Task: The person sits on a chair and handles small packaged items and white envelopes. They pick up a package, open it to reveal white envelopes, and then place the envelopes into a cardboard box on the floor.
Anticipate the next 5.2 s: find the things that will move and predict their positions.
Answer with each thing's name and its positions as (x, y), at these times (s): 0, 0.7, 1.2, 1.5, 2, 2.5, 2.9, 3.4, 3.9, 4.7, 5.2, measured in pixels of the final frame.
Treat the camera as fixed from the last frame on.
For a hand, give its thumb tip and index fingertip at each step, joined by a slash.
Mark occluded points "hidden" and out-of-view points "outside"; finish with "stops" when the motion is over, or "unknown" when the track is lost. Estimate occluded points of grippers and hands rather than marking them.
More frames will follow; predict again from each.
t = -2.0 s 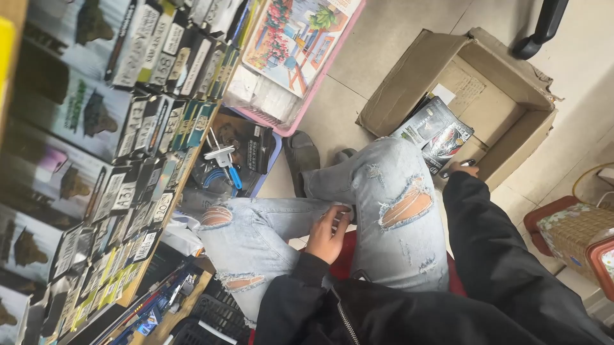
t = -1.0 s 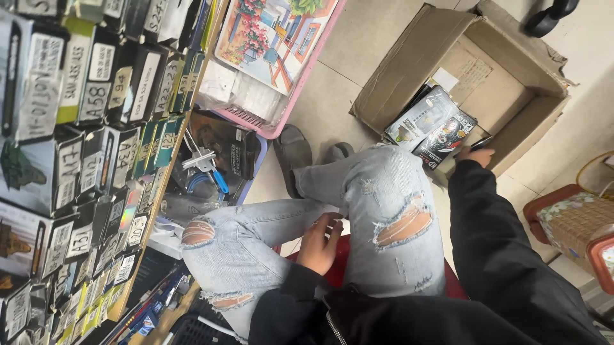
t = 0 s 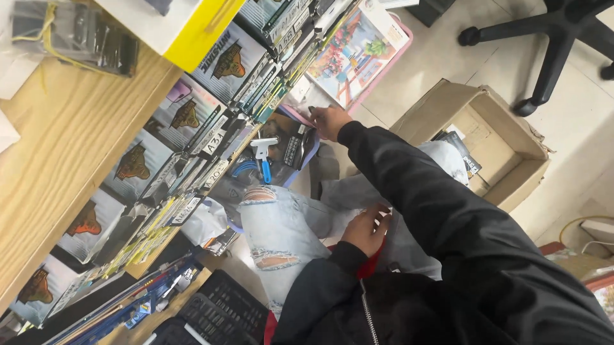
small black packaged item: (314, 111) (330, 100) (332, 109) (332, 109) (332, 109) (332, 109) (332, 109) (332, 109) (332, 109) (332, 109) hidden
silver and black antistatic screen protector box: (451, 146) (451, 146) (451, 146) (451, 146) (451, 146) (451, 146) (451, 146) (442, 138) (445, 137) (539, 114) (351, 272)
left hand: (390, 215)/(388, 212) (389, 214)/(387, 211) (390, 215)/(388, 211) (392, 216)/(391, 215) (389, 216)/(386, 215) (389, 211)/(387, 209) (389, 214)/(387, 211) (389, 216)/(389, 212) (391, 216)/(389, 212) (377, 206)/(382, 206) (311, 210)/(318, 195)
right hand: (319, 119)/(313, 120) (317, 127)/(325, 107) (373, 65)/(369, 61) (477, 148)/(484, 148) (436, 173)/(442, 177) (429, 156)/(441, 156) (426, 155)/(446, 150) (417, 155)/(445, 143) (420, 168)/(437, 141) (499, 122)/(531, 96) (383, 239)/(352, 243)

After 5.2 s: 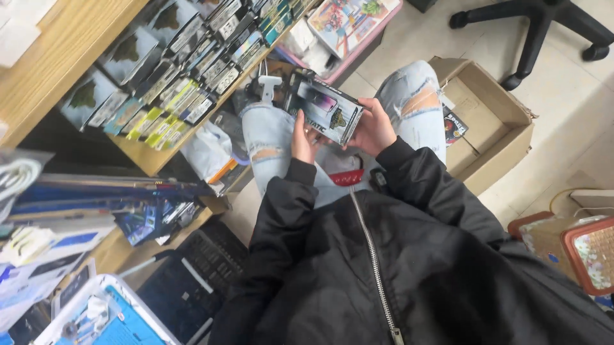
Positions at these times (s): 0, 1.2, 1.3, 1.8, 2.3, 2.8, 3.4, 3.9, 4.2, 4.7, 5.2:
silver and black antistatic screen protector box: (325, 108) (312, 117) stops
left hand: (303, 111)/(312, 113) (292, 115)/(297, 121) stops
right hand: (355, 98)/(332, 113) (349, 118)/(342, 115) (349, 117)/(342, 114) (351, 118)/(353, 102) (351, 119)/(358, 108) (352, 117)/(356, 109) (353, 119)/(357, 111) (351, 121)/(356, 111) (352, 121)/(356, 111) (354, 122)/(359, 113) (350, 119)/(355, 108)

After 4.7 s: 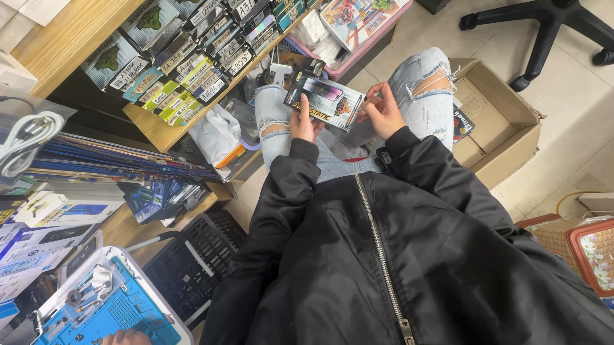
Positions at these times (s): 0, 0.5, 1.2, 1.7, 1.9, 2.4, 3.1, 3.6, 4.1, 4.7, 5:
silver and black antistatic screen protector box: (325, 101) (322, 98) (331, 92) (331, 99) (328, 99) (320, 104) (307, 103) (358, 117) (290, 100) (324, 155) (329, 159)
stack of white envelopes: hidden hidden hidden hidden hidden hidden hidden hidden (356, 106) (356, 106) (354, 121)
left hand: (304, 94)/(306, 102) (301, 93)/(305, 102) (320, 102)/(316, 97) (319, 115)/(314, 104) (316, 110)/(309, 99) (310, 97)/(304, 99) (296, 100)/(292, 98) (379, 138)/(343, 74) (294, 103)/(252, 74) (327, 112)/(350, 115) (337, 119)/(355, 125)
right hand: (363, 104)/(368, 95) (360, 99)/(365, 88) (364, 92)/(368, 86) (359, 101)/(363, 90) (355, 105)/(364, 97) (346, 117)/(362, 106) (378, 85)/(354, 106) (362, 100)/(351, 112) (374, 92)/(367, 96) (383, 82)/(376, 81) (368, 90)/(365, 88)

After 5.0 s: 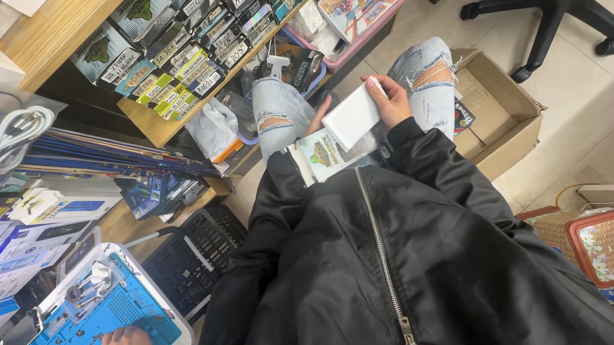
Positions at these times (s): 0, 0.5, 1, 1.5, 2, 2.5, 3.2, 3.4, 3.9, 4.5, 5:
silver and black antistatic screen protector box: (328, 153) (318, 170) (326, 152) (477, 26) (487, 152) (482, 149) (471, 142) stops
stack of white envelopes: (354, 114) (352, 131) (323, 100) (290, 102) (292, 105) (310, 104) (340, 117) (341, 116) (339, 116) (333, 116) (340, 127)
left hand: (336, 112)/(355, 118) (350, 130)/(360, 137) (312, 100)/(331, 75) (289, 105)/(291, 82) (294, 104)/(297, 84) (305, 88)/(312, 95) (356, 100)/(342, 106) (343, 96)/(332, 109) (345, 100)/(335, 106) (332, 107)/(322, 89) (352, 116)/(347, 109)
right hand: (368, 81)/(365, 80) (352, 96)/(347, 88) (351, 109)/(340, 110) (507, 42)/(497, 34) (485, 153)/(476, 161) (506, 54)/(505, 55) (350, 94)/(352, 79) (355, 93)/(358, 80) (367, 83)/(369, 79) (392, 65)/(395, 64) (379, 72)/(385, 71)

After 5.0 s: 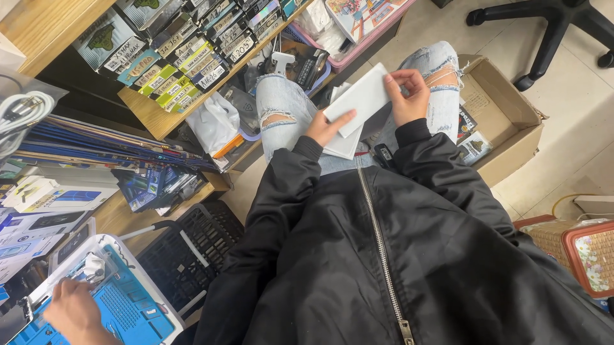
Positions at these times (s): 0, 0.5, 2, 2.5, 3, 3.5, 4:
stack of white envelopes: (343, 127) (344, 126) (343, 118) (352, 121) (341, 111) (350, 118) (339, 116)
left hand: (356, 118)/(351, 110) (357, 118)/(354, 114) (344, 101)/(331, 83) (359, 122)/(342, 83) (344, 123)/(365, 114) (367, 112)/(356, 115) (351, 103)/(344, 109)
right hand: (385, 75)/(391, 73) (388, 76)/(381, 82) (377, 87)/(376, 81) (359, 101)/(360, 104) (365, 90)/(364, 82) (362, 94)/(367, 83) (389, 77)/(389, 77)

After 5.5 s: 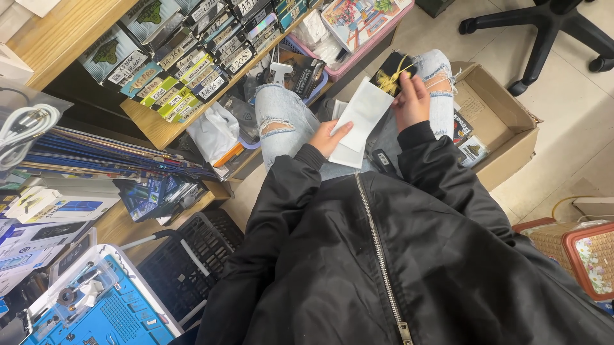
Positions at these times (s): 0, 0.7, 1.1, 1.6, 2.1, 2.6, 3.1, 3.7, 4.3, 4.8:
single white envelope: (362, 115) (344, 105) (343, 105) (332, 98) (324, 94) (343, 104) (323, 94) (344, 106) (331, 97) (347, 107)
black screen protector with gold design: (390, 77) (370, 97) (366, 100) (353, 92) (343, 82) (364, 99) (343, 83) (365, 101) (352, 88) (367, 103)
left hand: (354, 123)/(353, 131) (350, 119)/(349, 132) (353, 117)/(350, 133) (342, 109)/(343, 126) (334, 104)/(340, 121) (348, 119)/(355, 127) (335, 106)/(339, 123) (354, 117)/(352, 135) (341, 112)/(341, 129) (357, 118)/(352, 137)
right hand: (402, 76)/(401, 81) (390, 82)/(385, 85) (381, 83)/(378, 77) (371, 90)/(359, 72) (353, 110)/(342, 116) (380, 84)/(380, 61) (346, 117)/(332, 106) (383, 80)/(380, 63) (352, 115)/(338, 110) (382, 80)/(378, 61)

